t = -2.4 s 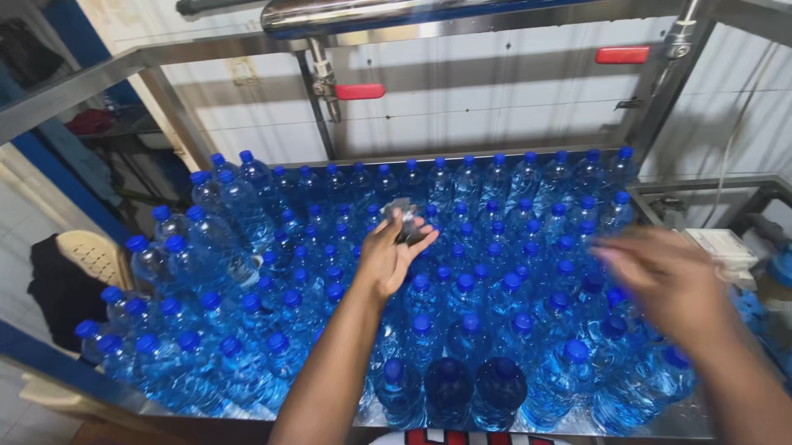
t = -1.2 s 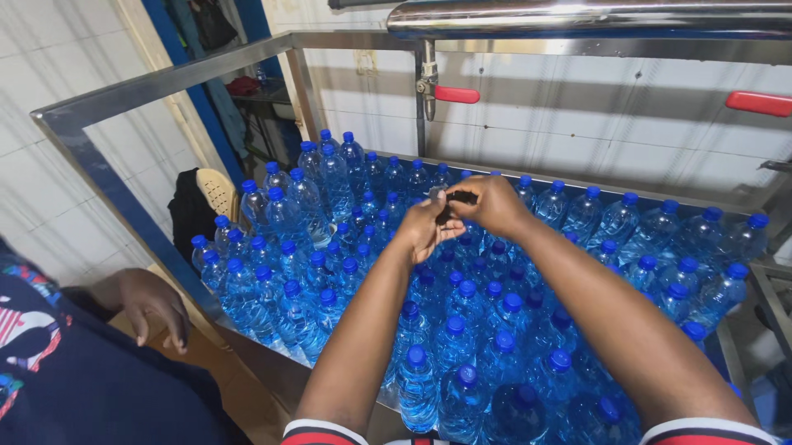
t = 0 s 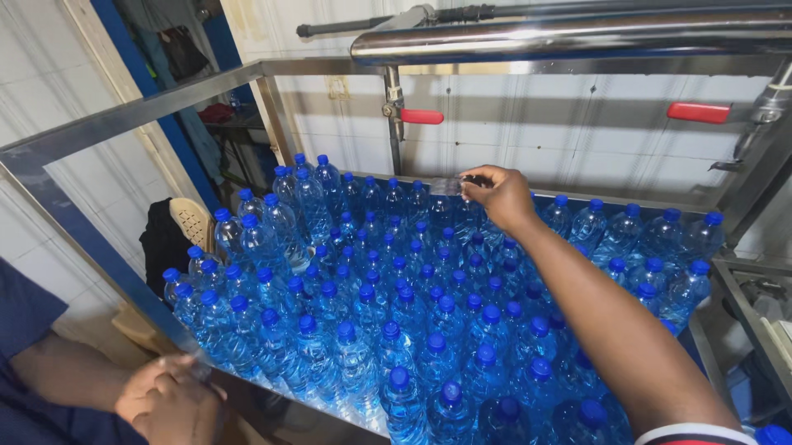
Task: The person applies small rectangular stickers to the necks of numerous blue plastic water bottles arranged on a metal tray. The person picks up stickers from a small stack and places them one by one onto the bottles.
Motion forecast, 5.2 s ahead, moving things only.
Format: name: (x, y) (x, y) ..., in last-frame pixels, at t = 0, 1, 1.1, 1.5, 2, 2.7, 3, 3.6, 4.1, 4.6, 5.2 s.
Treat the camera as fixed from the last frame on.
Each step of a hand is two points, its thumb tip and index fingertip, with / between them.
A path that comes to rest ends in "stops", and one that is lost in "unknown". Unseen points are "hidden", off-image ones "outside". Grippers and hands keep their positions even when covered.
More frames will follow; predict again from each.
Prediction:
stack of clear plastic stickers: (453, 185) (460, 187) (459, 190) (465, 205) (587, 224) (609, 232) (597, 238) (581, 244) (582, 239) (581, 225) (592, 236)
clear plastic sticker: hidden hidden hidden hidden hidden (637, 224) (645, 236) (645, 256) hidden hidden hidden
left hand: (194, 375)/(159, 362) (462, 177)/(474, 172) (465, 179)/(478, 175) (480, 202)/(481, 195) (602, 222)/(602, 216) (621, 221)/(616, 220) (612, 227)/(607, 228) (598, 238)/(589, 236) (601, 237)/(587, 231) (600, 223)/(593, 218) (602, 233)/(598, 226)
right hand: (461, 184)/(459, 177) (469, 191)/(471, 180) (465, 193)/(468, 182) (463, 219)/(473, 206) (599, 231)/(605, 229) (648, 221)/(650, 216) (660, 235)/(646, 229) (640, 253)/(640, 251) (631, 244)/(631, 225) (603, 224)/(605, 213) (633, 226)/(620, 220)

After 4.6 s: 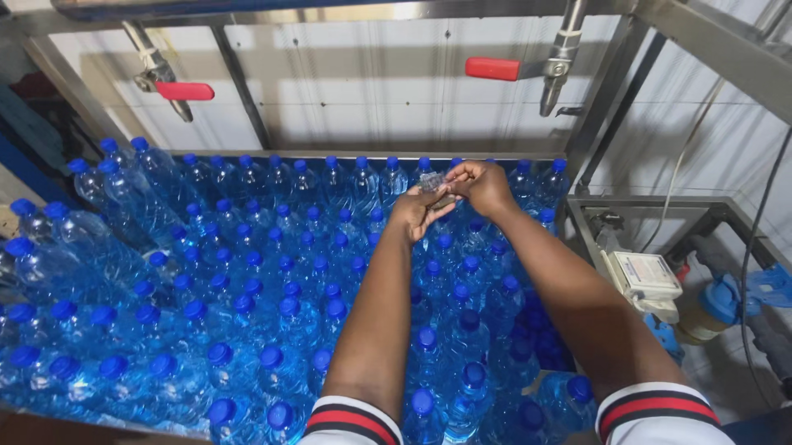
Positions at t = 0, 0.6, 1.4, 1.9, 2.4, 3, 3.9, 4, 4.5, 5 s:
stack of clear plastic stickers: (432, 188) (449, 195) (443, 189) (461, 196) (485, 203) (479, 208) (464, 196) (467, 195) (464, 184) (461, 176)
left hand: (447, 185)/(444, 178) (456, 192)/(455, 184) (453, 184)/(450, 182) (472, 196)/(469, 186) (491, 205)/(489, 195) (483, 212)/(485, 202) (471, 197)/(467, 189) (474, 196)/(468, 188) (475, 182)/(472, 174) (467, 173)/(465, 167)
right hand: (447, 187)/(447, 175) (470, 188)/(461, 182) (472, 218)/(473, 210) (475, 197)/(476, 188) (499, 203)/(495, 201) (493, 203)/(487, 205) (486, 244)/(481, 224) (483, 236)/(484, 214) (475, 188)/(478, 172) (476, 166)/(475, 161)

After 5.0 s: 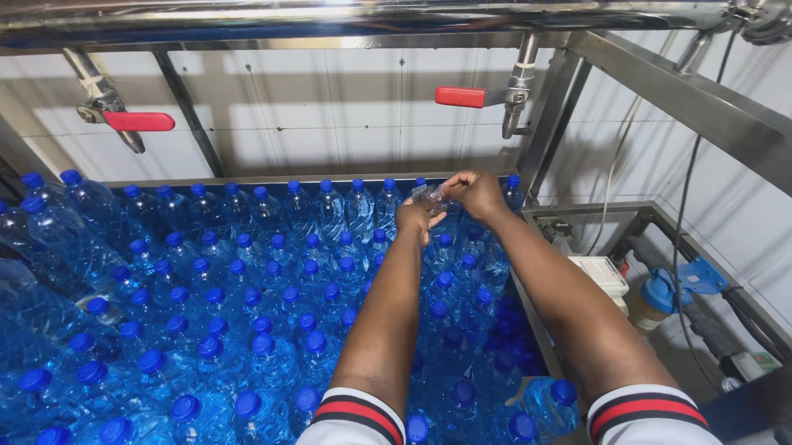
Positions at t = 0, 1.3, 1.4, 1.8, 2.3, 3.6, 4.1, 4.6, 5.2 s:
stack of clear plastic stickers: (427, 200) (417, 196) (418, 194) (429, 193) (427, 199) (440, 195) (442, 197) (443, 197) (435, 199)
left hand: (433, 197)/(430, 191) (425, 188)/(419, 185) (426, 187)/(420, 184) (441, 190)/(435, 185) (431, 194)/(428, 189) (449, 189)/(444, 183) (451, 192)/(448, 185) (450, 197)/(449, 187) (443, 194)/(439, 188)
right hand: (443, 191)/(441, 187) (447, 182)/(441, 166) (437, 182)/(437, 170) (443, 195)/(442, 185) (455, 182)/(446, 182) (451, 193)/(451, 185) (459, 191)/(457, 185) (451, 187)/(452, 182) (478, 182)/(468, 178)

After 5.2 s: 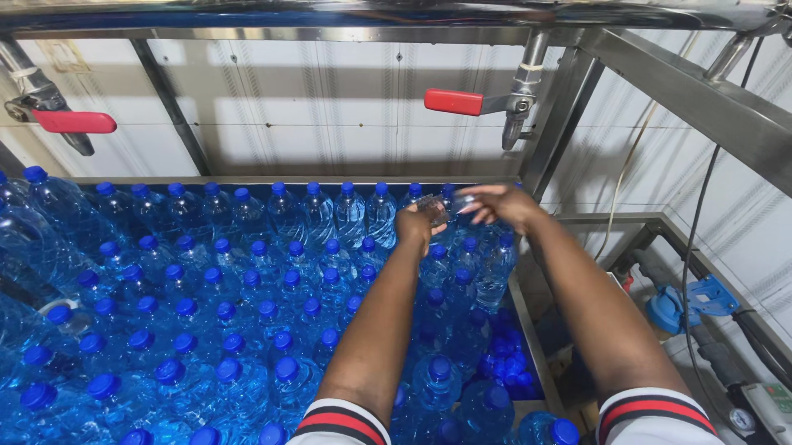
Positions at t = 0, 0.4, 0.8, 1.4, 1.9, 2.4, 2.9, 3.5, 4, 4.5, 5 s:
stack of clear plastic stickers: (432, 211) (432, 210) (429, 207) (446, 215) (458, 220) (445, 229) (436, 223) (441, 229) (437, 251) (430, 254) (423, 245)
clear plastic sticker: (464, 203) (524, 187) hidden hidden hidden hidden hidden hidden hidden hidden hidden
clear plastic sticker: hidden hidden hidden hidden (470, 216) (496, 234) (507, 232) hidden hidden hidden hidden
left hand: (440, 206)/(437, 199) (442, 206)/(437, 200) (436, 205)/(432, 198) (459, 211)/(453, 205) (468, 221)/(464, 210) (455, 228)/(453, 217) (444, 222)/(442, 213) (454, 227)/(449, 215) (452, 254)/(449, 241) (443, 256)/(439, 245) (434, 248)/(433, 236)
right hand: (478, 196)/(467, 191) (529, 186)/(528, 183) (525, 179)/(520, 171) (453, 219)/(457, 206) (472, 218)/(471, 210) (504, 223)/(493, 220) (505, 228)/(506, 227) (479, 235)/(477, 218) (462, 255)/(461, 249) (464, 273)/(466, 278) (456, 288)/(453, 286)

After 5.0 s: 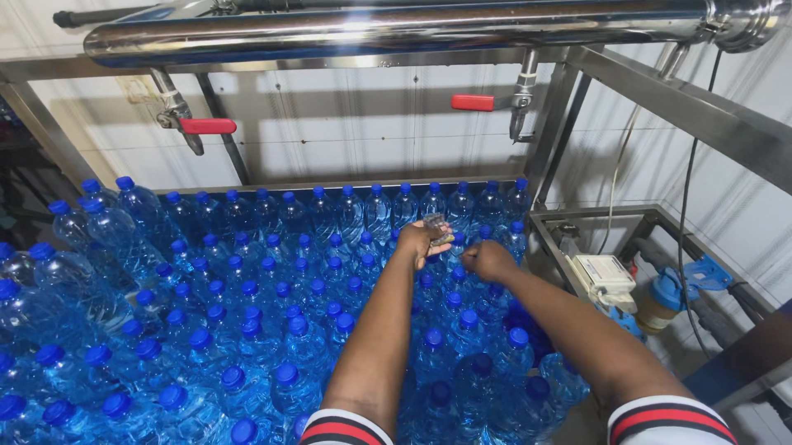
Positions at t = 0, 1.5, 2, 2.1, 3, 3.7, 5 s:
stack of clear plastic stickers: (436, 230) (447, 251) (470, 259) (468, 258) (443, 245) (447, 248) (454, 260)
left hand: (445, 231)/(443, 222) (460, 255)/(457, 246) (480, 266)/(480, 257) (476, 268)/(480, 259) (454, 246)/(448, 239) (457, 248)/(450, 242) (462, 265)/(460, 258)
right hand: (465, 263)/(463, 263) (457, 258)/(459, 245) (484, 262)/(485, 258) (485, 263)/(479, 264) (500, 283)/(497, 281) (490, 286)/(497, 281) (471, 263)/(472, 259)

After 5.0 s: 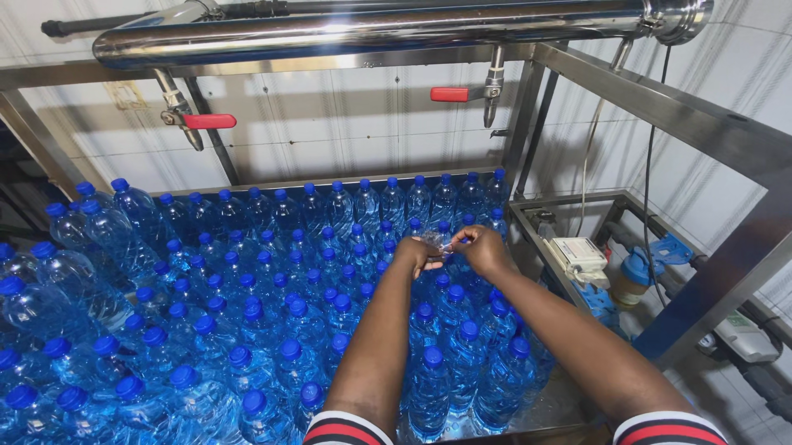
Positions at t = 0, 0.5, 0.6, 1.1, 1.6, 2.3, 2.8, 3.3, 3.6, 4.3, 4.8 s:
stack of clear plastic stickers: (434, 246) (418, 241) (420, 240) (422, 238) (428, 238) (449, 246) (452, 258) (445, 289) (434, 282) (446, 285) (456, 300)
clear plastic sticker: (447, 245) (451, 268) (448, 271) hidden hidden hidden hidden hidden hidden hidden hidden
left hand: (442, 250)/(440, 244) (430, 244)/(426, 239) (433, 243)/(427, 237) (431, 240)/(426, 233) (435, 240)/(432, 232) (461, 249)/(457, 237) (465, 261)/(461, 249) (454, 296)/(454, 280) (447, 283)/(442, 276) (456, 288)/(455, 276) (464, 307)/(465, 293)
right hand: (449, 246)/(449, 243) (456, 271)/(451, 269) (452, 272)/(447, 273) (448, 287)/(446, 272) (480, 276)/(472, 260) (463, 259)/(467, 244) (467, 267)/(466, 262) (456, 297)/(450, 291) (469, 300)/(473, 295) (453, 300)/(463, 283) (463, 311)/(462, 304)

